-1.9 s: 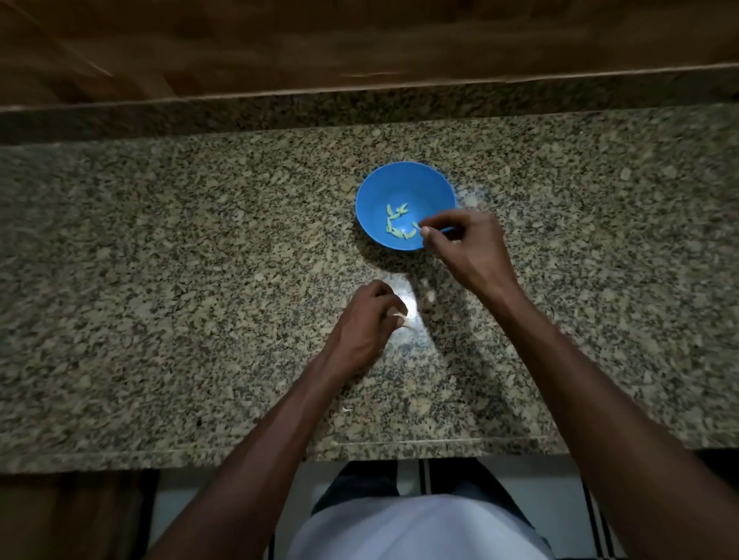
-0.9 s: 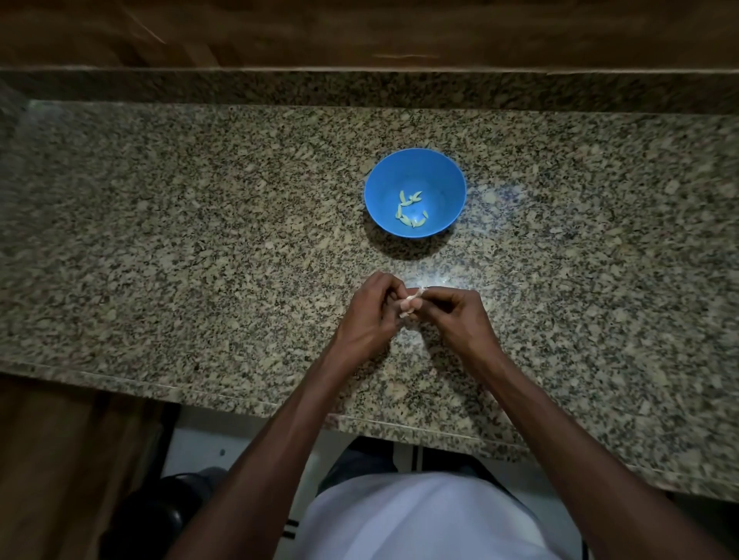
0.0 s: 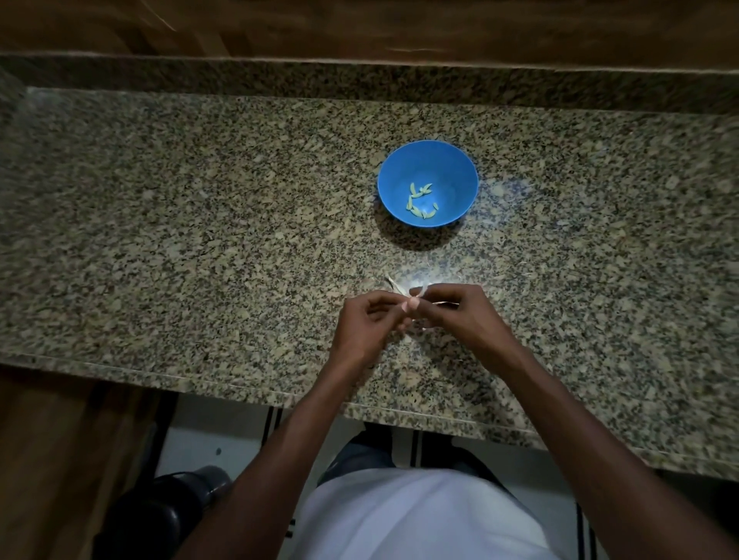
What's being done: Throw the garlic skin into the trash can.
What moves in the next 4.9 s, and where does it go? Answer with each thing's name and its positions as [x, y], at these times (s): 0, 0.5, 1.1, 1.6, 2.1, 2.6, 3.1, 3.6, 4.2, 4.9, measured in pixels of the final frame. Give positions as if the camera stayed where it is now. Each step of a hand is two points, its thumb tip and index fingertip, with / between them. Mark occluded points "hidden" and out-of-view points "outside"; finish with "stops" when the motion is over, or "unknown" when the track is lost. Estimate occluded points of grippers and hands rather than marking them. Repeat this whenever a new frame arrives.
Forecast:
small garlic clove: [412, 301] [423, 320] [419, 318] [428, 310] [424, 310] [421, 309] [412, 305] [410, 304] [380, 302] [384, 301]
left hand: [409, 304]/[407, 302] [412, 320]/[416, 320] [414, 318]/[414, 328] [399, 331]/[399, 323] [366, 302]/[365, 294] [403, 317]/[403, 303] [405, 306]/[405, 306] [403, 309]/[405, 309] [376, 299]/[378, 295] [385, 301]/[378, 291]
right hand: [412, 300]/[412, 301] [426, 322]/[426, 326] [424, 314]/[423, 319] [429, 310]/[425, 306] [439, 318]/[429, 321] [423, 313]/[421, 311] [415, 303]/[416, 300] [414, 307]/[413, 308] [436, 304]/[435, 306] [414, 302]/[418, 311]

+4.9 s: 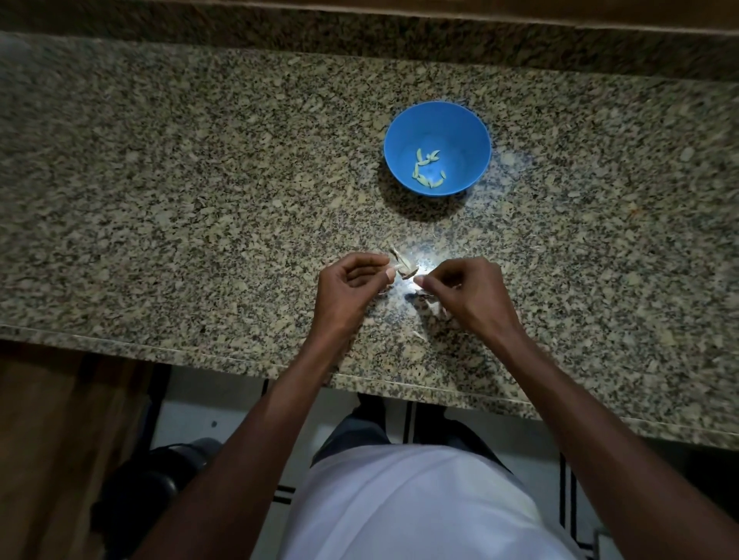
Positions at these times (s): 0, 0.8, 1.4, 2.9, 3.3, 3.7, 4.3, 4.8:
small garlic clove: [390, 272] [404, 275] [405, 277] [411, 285] [408, 283] [410, 283] [404, 281] [410, 283]
left hand: [392, 273]/[385, 262] [396, 279]/[404, 282] [399, 279]/[402, 268] [406, 292]/[404, 283] [400, 284]/[400, 283] [401, 282]/[402, 279] [386, 288]/[394, 275] [402, 279]/[405, 281]
right hand: [422, 274]/[425, 284] [413, 269]/[408, 269] [410, 271]/[405, 279] [419, 286]/[419, 294] [414, 290]/[411, 286] [418, 282]/[414, 282] [405, 284]/[401, 288] [414, 284]/[411, 282]

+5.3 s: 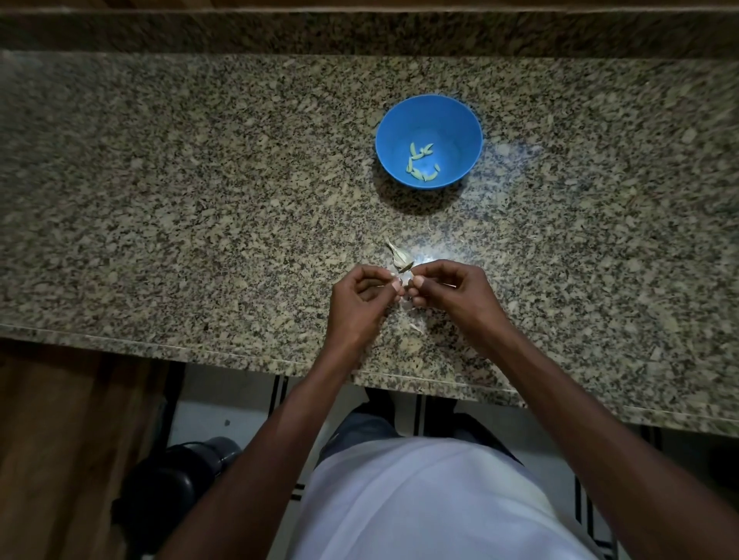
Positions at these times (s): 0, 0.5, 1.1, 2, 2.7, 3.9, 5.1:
small garlic clove: [398, 281] [391, 284] [404, 288] [406, 277] [402, 266] [472, 242] [472, 242]
papery garlic skin pieces: [405, 278] [402, 283] [408, 288] hidden [424, 307] hidden hidden
left hand: [396, 285]/[388, 280] [383, 285]/[389, 280] [395, 288]/[400, 278] [401, 281]/[402, 279] [395, 272]/[394, 268] [351, 282]/[352, 273] [360, 298]/[365, 294]
right hand: [418, 281]/[414, 278] [411, 288]/[413, 278] [408, 292]/[413, 276] [410, 278]/[414, 266] [406, 269]/[405, 257] [426, 300]/[418, 298] [406, 315]/[398, 302]

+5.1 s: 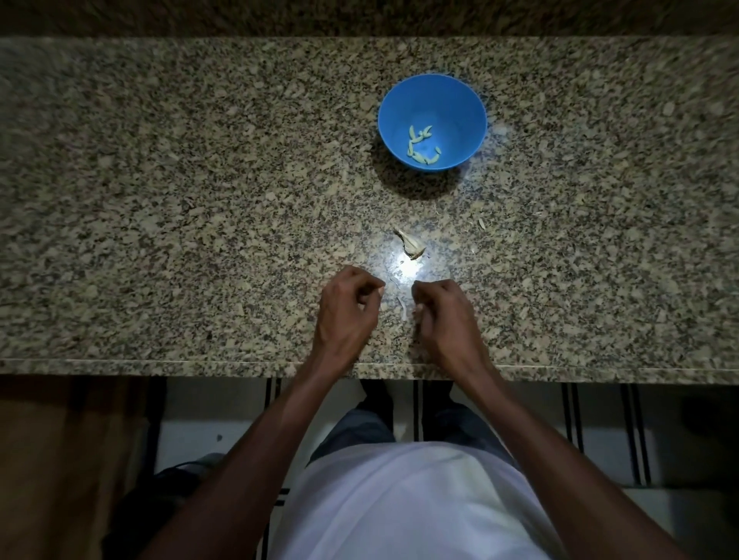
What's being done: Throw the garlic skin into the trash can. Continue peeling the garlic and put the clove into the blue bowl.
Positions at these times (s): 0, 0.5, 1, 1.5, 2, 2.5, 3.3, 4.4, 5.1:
papery garlic skin pieces: hidden [379, 284] [388, 299] [378, 314] [376, 304] [334, 326] [246, 371] outside hidden
left hand: [378, 289]/[382, 284] [369, 288]/[371, 283] [359, 328]/[360, 305] [363, 333]/[364, 315] [361, 331]/[364, 299] [359, 332]/[369, 334] [233, 394]/[230, 387] outside outside
right hand: [429, 302]/[417, 290] [398, 303]/[384, 291] [401, 308]/[385, 293] [396, 314]/[387, 314] [386, 309]/[376, 303] [389, 329]/[391, 326] [261, 358]/[255, 357] outside [154, 555]/[152, 556]

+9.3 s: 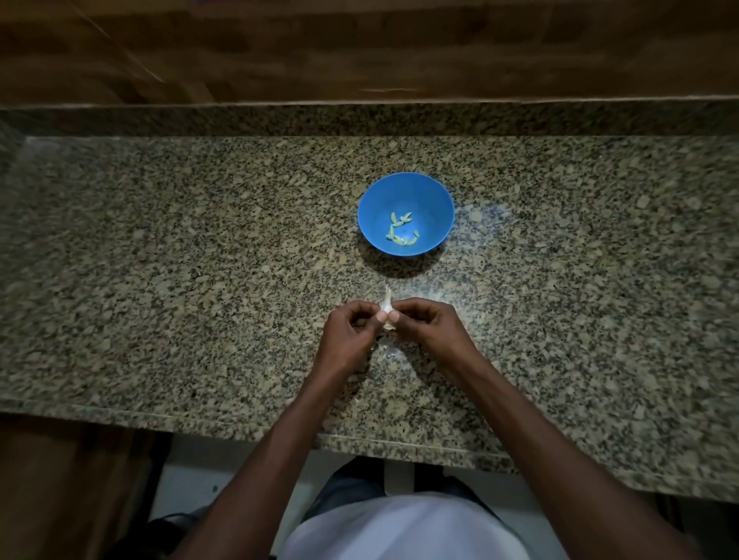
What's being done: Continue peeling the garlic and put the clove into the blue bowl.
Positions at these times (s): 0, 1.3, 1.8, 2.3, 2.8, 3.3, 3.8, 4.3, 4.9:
garlic bulb remnant with stem: [387, 307] [389, 316] [386, 321] [383, 318] [384, 312] [391, 329] hidden hidden [387, 338]
left hand: [385, 312]/[382, 316] [386, 319]/[388, 323] [384, 329]/[383, 331] [374, 329]/[379, 325] [371, 321]/[373, 321] [356, 325]/[357, 317] [370, 329]/[370, 326] [376, 332]/[377, 330] [357, 330]/[352, 320]
right hand: [389, 315]/[388, 310] [389, 321]/[386, 317] [385, 328]/[384, 323] [386, 323]/[381, 316] [385, 319]/[384, 313] [404, 320]/[403, 320] [380, 328]/[379, 325] [386, 326]/[383, 327] [443, 331]/[439, 334]

